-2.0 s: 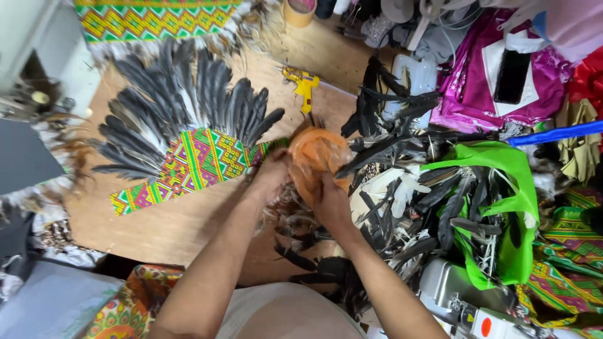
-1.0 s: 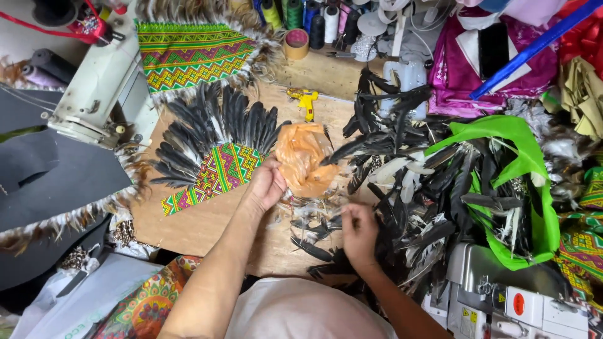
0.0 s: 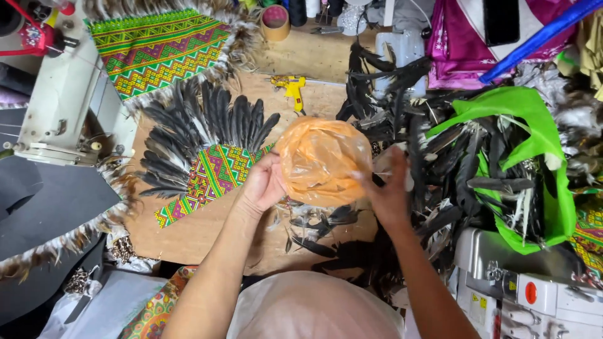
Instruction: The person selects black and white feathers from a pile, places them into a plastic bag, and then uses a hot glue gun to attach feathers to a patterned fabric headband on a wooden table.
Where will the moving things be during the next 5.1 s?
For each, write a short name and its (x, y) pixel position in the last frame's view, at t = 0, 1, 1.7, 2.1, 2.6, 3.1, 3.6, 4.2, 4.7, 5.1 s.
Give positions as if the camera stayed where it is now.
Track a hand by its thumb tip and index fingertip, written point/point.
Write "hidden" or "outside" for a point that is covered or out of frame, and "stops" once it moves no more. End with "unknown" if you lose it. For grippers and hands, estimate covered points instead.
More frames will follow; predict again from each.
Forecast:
orange plastic bag: (322, 162) (331, 167) (335, 169) (308, 157) (299, 152) (293, 163) (287, 163) (288, 176) (305, 184) (315, 193)
left hand: (283, 157)/(292, 145) (334, 177)/(304, 176) (313, 180)/(315, 181) (292, 166)/(303, 174) (272, 166)/(280, 162) (275, 158)/(282, 156) (260, 160)/(267, 153) (244, 168)/(254, 163) (263, 166)/(282, 170) (287, 188)/(294, 187)
right hand: (356, 168)/(399, 144) (340, 191)/(344, 179) (348, 174)/(351, 170) (305, 189)/(328, 171) (308, 195)/(309, 195) (297, 162)/(299, 158) (303, 186)/(308, 191) (329, 159)/(325, 154) (346, 152)/(328, 155) (349, 154)/(334, 165)

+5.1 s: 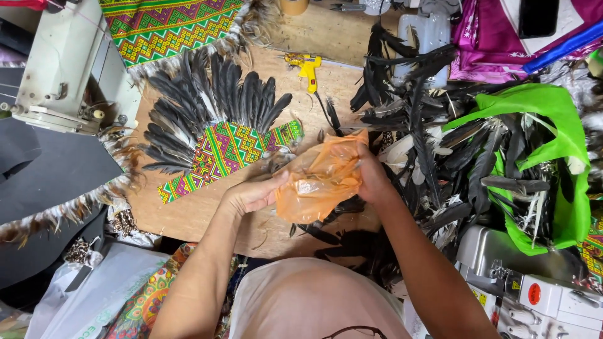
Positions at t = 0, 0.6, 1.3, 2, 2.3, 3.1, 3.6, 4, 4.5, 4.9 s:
orange plastic bag: (321, 179) (276, 224) (298, 213) (338, 235) (441, 229) hidden hidden hidden (596, 186) (596, 186)
bunch of small brown and white feathers: (281, 165) (281, 165) (281, 165) (281, 165) (281, 165) (281, 165) (302, 180) (300, 182) (310, 182) (310, 182)
left hand: (294, 172)/(300, 172) (261, 187)/(268, 185) (264, 185)/(273, 190) (331, 271)/(347, 262) (316, 233)/(326, 222) (244, 206)/(248, 202) (267, 154)/(267, 147) (267, 189)/(270, 176) (239, 206)/(236, 213) (238, 194)/(237, 193)
right hand: (359, 142)/(342, 151) (291, 211)/(281, 218) (342, 194)/(343, 200) (346, 240)/(341, 239) (468, 241)/(472, 233) unknown

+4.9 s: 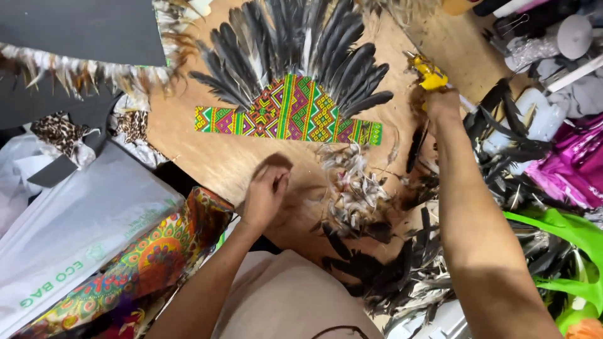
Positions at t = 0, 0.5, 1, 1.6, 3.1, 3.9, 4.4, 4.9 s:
yellow hot glue gun: (431, 76) (464, 166) (478, 201) (454, 192) (395, 117) (413, 121) (416, 123) (414, 129)
left hand: (289, 175)/(287, 171) (337, 150)/(333, 139) (388, 151)/(386, 147) (402, 182)/(402, 180) (325, 103)/(327, 104) (356, 153)/(357, 154) (355, 157)/(369, 146) (354, 156)/(363, 141)
right hand: (421, 94)/(425, 94) (442, 178)/(455, 162) (453, 214)/(459, 200) (434, 205)/(429, 199) (382, 119)/(381, 138) (403, 119)/(394, 132) (407, 125)/(399, 134) (411, 128)/(397, 136)

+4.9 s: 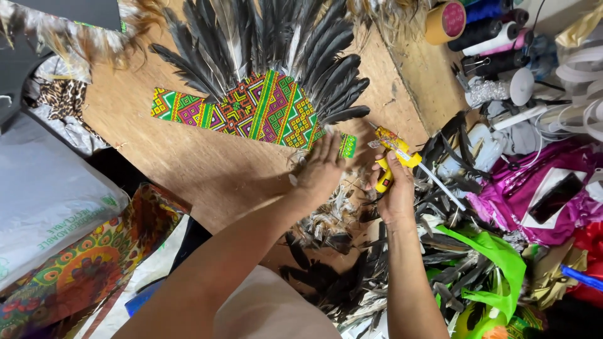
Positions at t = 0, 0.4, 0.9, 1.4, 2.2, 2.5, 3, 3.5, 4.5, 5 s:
yellow hot glue gun: (396, 153) (395, 157) (350, 129) (374, 174) (356, 140) (352, 133) (359, 123) (355, 124) (381, 123) (413, 111)
left hand: (331, 170)/(340, 155) (341, 205)/(349, 199) (306, 195)/(304, 190) (314, 172)/(314, 167) (319, 191)/(317, 186) (322, 172)/(322, 170) (317, 173)/(321, 169) (318, 180)/(322, 169) (316, 188)/(322, 170) (319, 169)/(315, 168)
right hand: (392, 152)/(377, 157) (378, 158)/(376, 162) (326, 134)/(336, 128) (366, 175)/(355, 182) (342, 138)/(346, 160) (335, 136)/(345, 151) (342, 128)/(352, 148) (336, 133)/(345, 141) (374, 120)/(367, 142) (406, 127)/(408, 129)

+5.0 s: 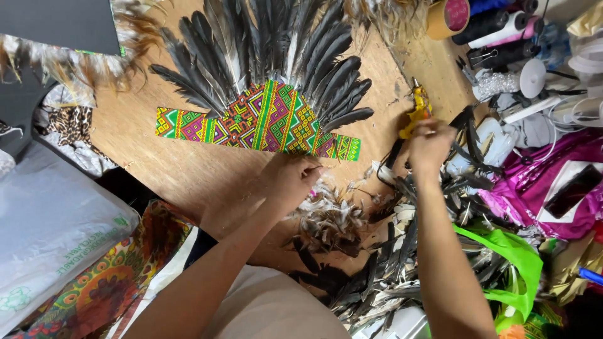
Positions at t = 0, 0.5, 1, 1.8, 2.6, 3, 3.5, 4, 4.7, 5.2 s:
left hand: (324, 176)/(319, 175) (327, 174)/(323, 171) (327, 180)/(327, 177) (327, 155)/(316, 154) (318, 155)/(320, 147) (269, 140)/(269, 129) (224, 115)/(225, 108) (181, 116)/(197, 126) (300, 98)/(298, 104) (325, 145)/(322, 143)
right hand: (410, 127)/(413, 130) (328, 188)/(329, 182) (333, 175)/(336, 175) (327, 130)/(329, 127) (329, 129)/(331, 127) (363, 114)/(357, 119) (316, 115)/(315, 112) (387, 143)/(389, 148) (343, 167)/(345, 168) (340, 150)/(340, 151)

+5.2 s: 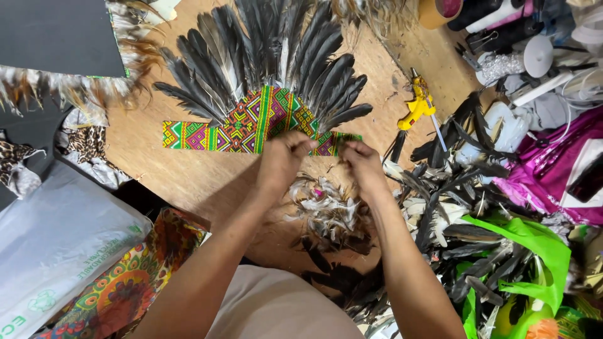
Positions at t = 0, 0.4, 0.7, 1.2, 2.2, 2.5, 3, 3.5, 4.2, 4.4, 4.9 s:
left hand: (320, 143)/(317, 142) (333, 178)/(338, 177) (323, 171)/(323, 171) (314, 153)/(315, 149) (320, 146)/(309, 144) (314, 147)/(308, 148) (311, 148)/(307, 149) (307, 136)/(305, 134) (314, 162)/(314, 159) (311, 153)/(313, 153) (309, 151)/(315, 149)
right hand: (338, 148)/(339, 148) (339, 184)/(334, 186) (332, 181)/(334, 167) (331, 144)/(329, 139) (322, 135)/(328, 134) (330, 127)/(337, 121) (329, 128)/(333, 125) (330, 152)/(325, 144) (320, 161)/(318, 160) (322, 157)/(317, 154) (321, 148)/(317, 150)

